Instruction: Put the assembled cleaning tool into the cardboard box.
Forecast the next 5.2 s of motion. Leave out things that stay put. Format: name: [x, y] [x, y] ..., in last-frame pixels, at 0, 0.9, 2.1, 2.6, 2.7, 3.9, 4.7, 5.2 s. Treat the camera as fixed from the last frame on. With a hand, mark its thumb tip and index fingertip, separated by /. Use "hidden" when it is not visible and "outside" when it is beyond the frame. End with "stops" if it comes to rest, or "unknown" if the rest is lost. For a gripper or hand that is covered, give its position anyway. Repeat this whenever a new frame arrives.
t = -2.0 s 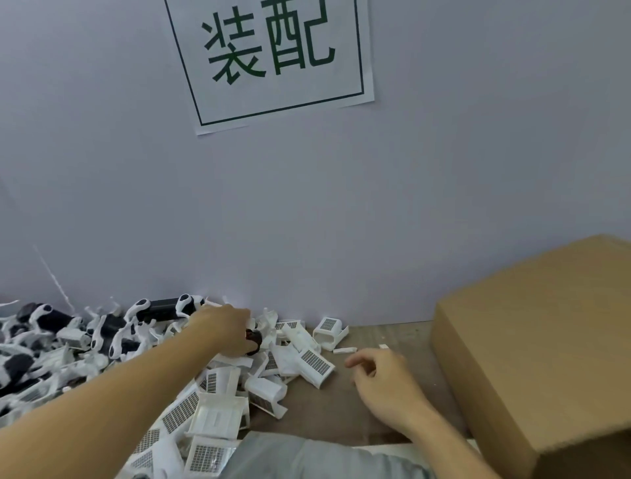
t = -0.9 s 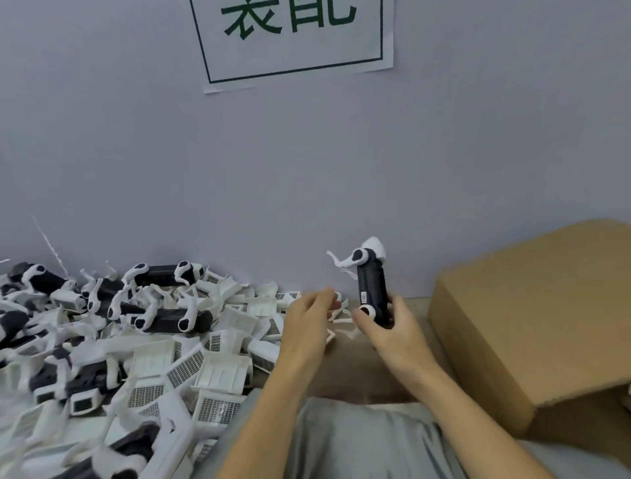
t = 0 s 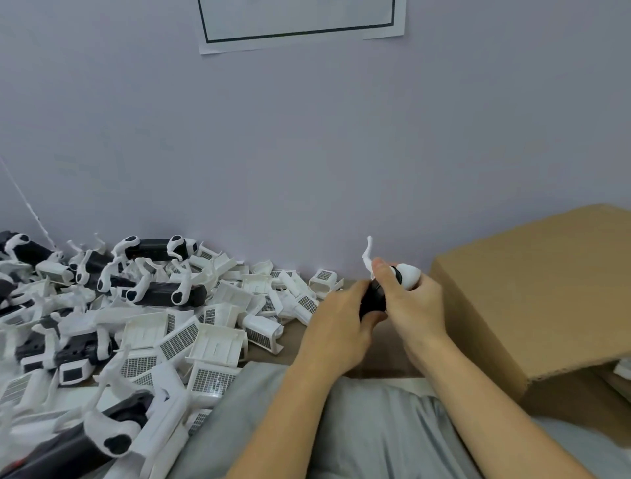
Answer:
black and white four-legged toy body: [386, 286] [312, 273] [324, 281] [318, 269] [285, 249] [352, 293] [343, 279] [331, 272]
white plastic grille cover: [313, 308] [313, 308] [313, 308] [313, 308] [313, 308] [354, 296] [344, 279] [334, 271]
left hand: [382, 307]/[378, 297] [295, 265]/[321, 264] [311, 273]/[331, 271] [311, 258]/[326, 263] [291, 238]/[302, 241] [339, 258]/[366, 276] [332, 254]/[354, 262] [332, 258]/[338, 258]
right hand: [374, 262]/[387, 290] [330, 291]/[319, 295] [331, 308]/[320, 295] [329, 303]/[320, 287] [323, 300]/[322, 290] [357, 271]/[354, 248] [346, 264]/[338, 271] [351, 260]/[352, 258]

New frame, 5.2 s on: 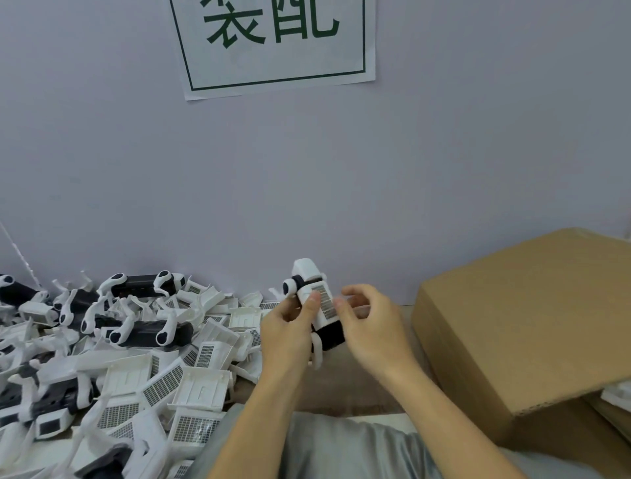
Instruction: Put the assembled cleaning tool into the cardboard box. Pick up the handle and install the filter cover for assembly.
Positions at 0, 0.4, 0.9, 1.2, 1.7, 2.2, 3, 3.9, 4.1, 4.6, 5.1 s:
black and white four-legged toy body: [317, 306] [348, 290] [322, 336] [498, 179] hidden hidden hidden hidden hidden hidden hidden
black and white four-legged toy body: [153, 334] [153, 334] [153, 334] [153, 334] [153, 334] [159, 332] [376, 315] [327, 314] [325, 310] [370, 320] [293, 305]
white plastic grille cover: [320, 304] [355, 283] [339, 331] hidden hidden hidden hidden hidden hidden hidden hidden
left hand: [317, 292]/[323, 292] [289, 286]/[296, 286] [279, 278]/[309, 285] [262, 286]/[295, 291] [317, 313]/[321, 308] [164, 337]/[171, 329] [370, 338]/[388, 296] [331, 301]/[341, 311] [331, 307]/[337, 310] [366, 338]/[368, 329] [300, 278]/[307, 292]
right hand: [335, 294]/[337, 291] [354, 300]/[355, 301] [333, 345]/[329, 350] [526, 189]/[481, 194] [367, 320]/[358, 329] [352, 343]/[335, 340] [383, 291]/[332, 308] [316, 349]/[319, 320] [317, 350]/[320, 324] [357, 287]/[363, 291] [363, 325]/[352, 323]

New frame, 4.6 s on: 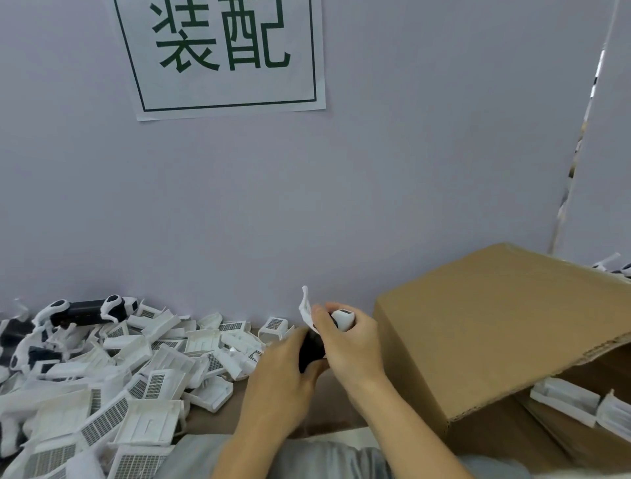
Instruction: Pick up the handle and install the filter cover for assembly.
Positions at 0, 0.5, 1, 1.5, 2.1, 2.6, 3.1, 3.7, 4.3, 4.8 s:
black and white four-legged toy body: [323, 338] [247, 327] [268, 321] [264, 328] [271, 324] [275, 325] [186, 314] [202, 321] [300, 323] [305, 321]
white plastic grille cover: [261, 365] [261, 365] [261, 365] [261, 365] [261, 365] [261, 365] [261, 365] [272, 354] [304, 338] [303, 331]
left hand: [322, 355]/[323, 346] [254, 299]/[263, 312] [258, 318]/[283, 314] [254, 313]/[291, 325] [267, 314]/[287, 320] [268, 314]/[285, 319] [181, 305]/[198, 294] [217, 295]/[230, 303] [284, 322]/[282, 329] [304, 326]/[283, 321]
right hand: [312, 305]/[319, 308] [320, 342]/[309, 341] [281, 338]/[269, 353] [273, 361]/[259, 342] [273, 356]/[265, 339] [277, 359]/[266, 350] [306, 362]/[292, 350] [271, 359]/[282, 359] [288, 334]/[302, 332] [286, 336]/[305, 322]

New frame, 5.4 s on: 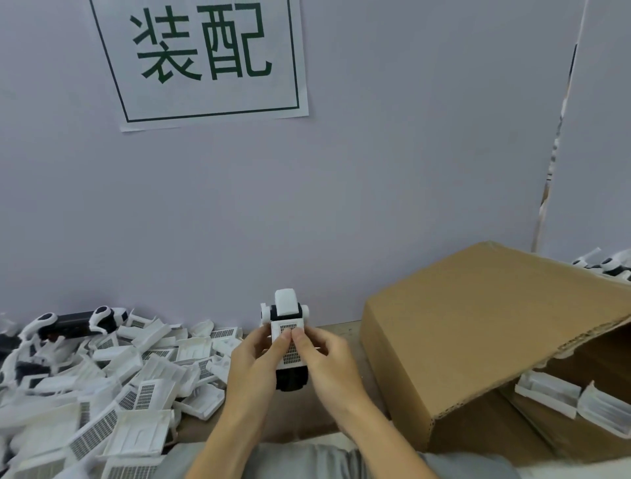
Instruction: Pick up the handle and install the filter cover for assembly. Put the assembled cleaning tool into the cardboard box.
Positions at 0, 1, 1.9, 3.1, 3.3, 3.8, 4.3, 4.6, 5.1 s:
black and white four-legged toy body: [289, 341] [308, 323] hidden hidden hidden hidden hidden hidden hidden
black and white four-legged toy body: [75, 324] [75, 324] [75, 324] [212, 277] [298, 342] [296, 335] [285, 334] [323, 346] [250, 337]
white plastic grille cover: [289, 344] [316, 319] hidden hidden hidden hidden hidden hidden hidden
left hand: [286, 331]/[293, 321] [249, 309]/[263, 315] [236, 317]/[232, 309] [186, 267]/[201, 279] [270, 329]/[279, 338] [263, 342]/[283, 346] [299, 350]/[294, 343] [321, 355]/[322, 333] [243, 314]/[263, 321]
right hand: [293, 328]/[282, 325] [300, 329]/[300, 350] [305, 358]/[291, 350] [295, 358]/[288, 336] [311, 330]/[283, 338] [281, 354]/[290, 338] [287, 350]/[290, 325] [311, 323]/[318, 332] [306, 352]/[294, 359]

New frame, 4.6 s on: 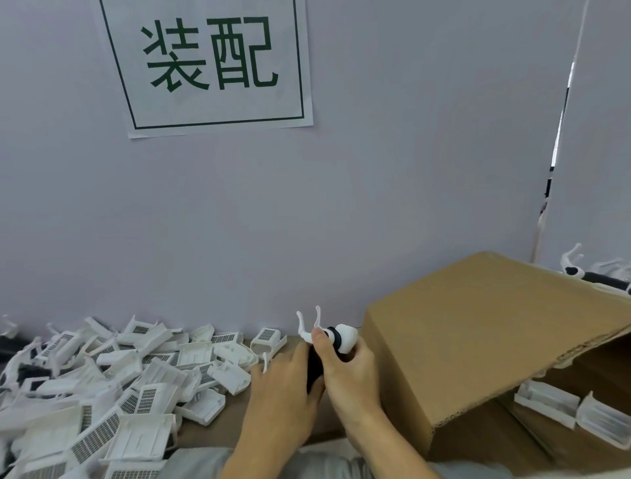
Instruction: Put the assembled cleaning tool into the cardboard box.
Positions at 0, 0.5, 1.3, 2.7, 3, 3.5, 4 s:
black and white four-legged toy body: [324, 354] [253, 344] [271, 354] [182, 323] [139, 337] [218, 331] [291, 340]
white plastic grille cover: [230, 376] hidden hidden hidden [229, 382] [300, 368] [300, 341]
left hand: [322, 362]/[323, 340] [246, 320]/[265, 327] [254, 343]/[289, 340] [188, 309]/[211, 305] [146, 307]/[181, 301] [242, 318]/[245, 327] [286, 349]/[296, 315]
right hand: [313, 330]/[320, 339] [307, 359]/[295, 366] [275, 378]/[269, 375] [265, 358]/[265, 359] [215, 390]/[233, 381] [290, 372]/[301, 347] [291, 332]/[318, 299]

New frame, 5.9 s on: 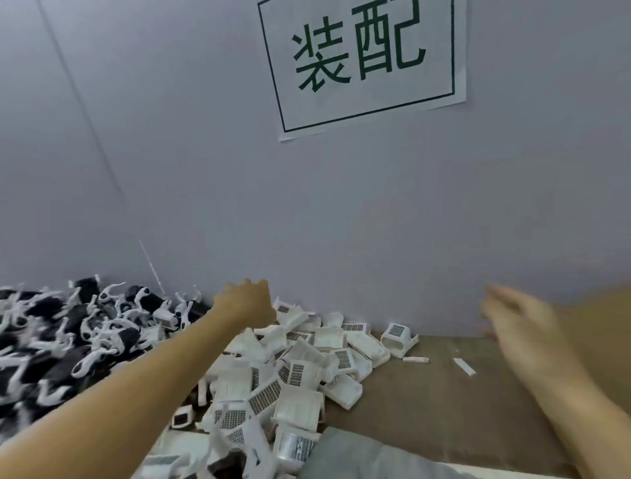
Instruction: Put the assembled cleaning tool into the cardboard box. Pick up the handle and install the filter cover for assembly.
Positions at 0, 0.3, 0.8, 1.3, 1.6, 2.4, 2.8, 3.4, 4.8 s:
black and white four-legged toy body: hidden [207, 333] [333, 284] [413, 346] [405, 333] [357, 318] [369, 342] [381, 348] [277, 303]
left hand: [269, 309]/[260, 290] [197, 327]/[206, 324] [300, 253]/[313, 254] [433, 331]/[432, 345] [413, 343]/[414, 340] [387, 314]/[356, 320] [361, 325]/[379, 323] [372, 330]/[395, 338] [273, 279]/[283, 270]
right hand: [486, 298]/[477, 283] [406, 380]/[392, 354] [389, 359]/[386, 337] [414, 379]/[411, 352] [409, 368]/[412, 328] [440, 303]/[429, 290] [417, 367]/[383, 348] [395, 372]/[381, 356] [317, 396]/[338, 378]

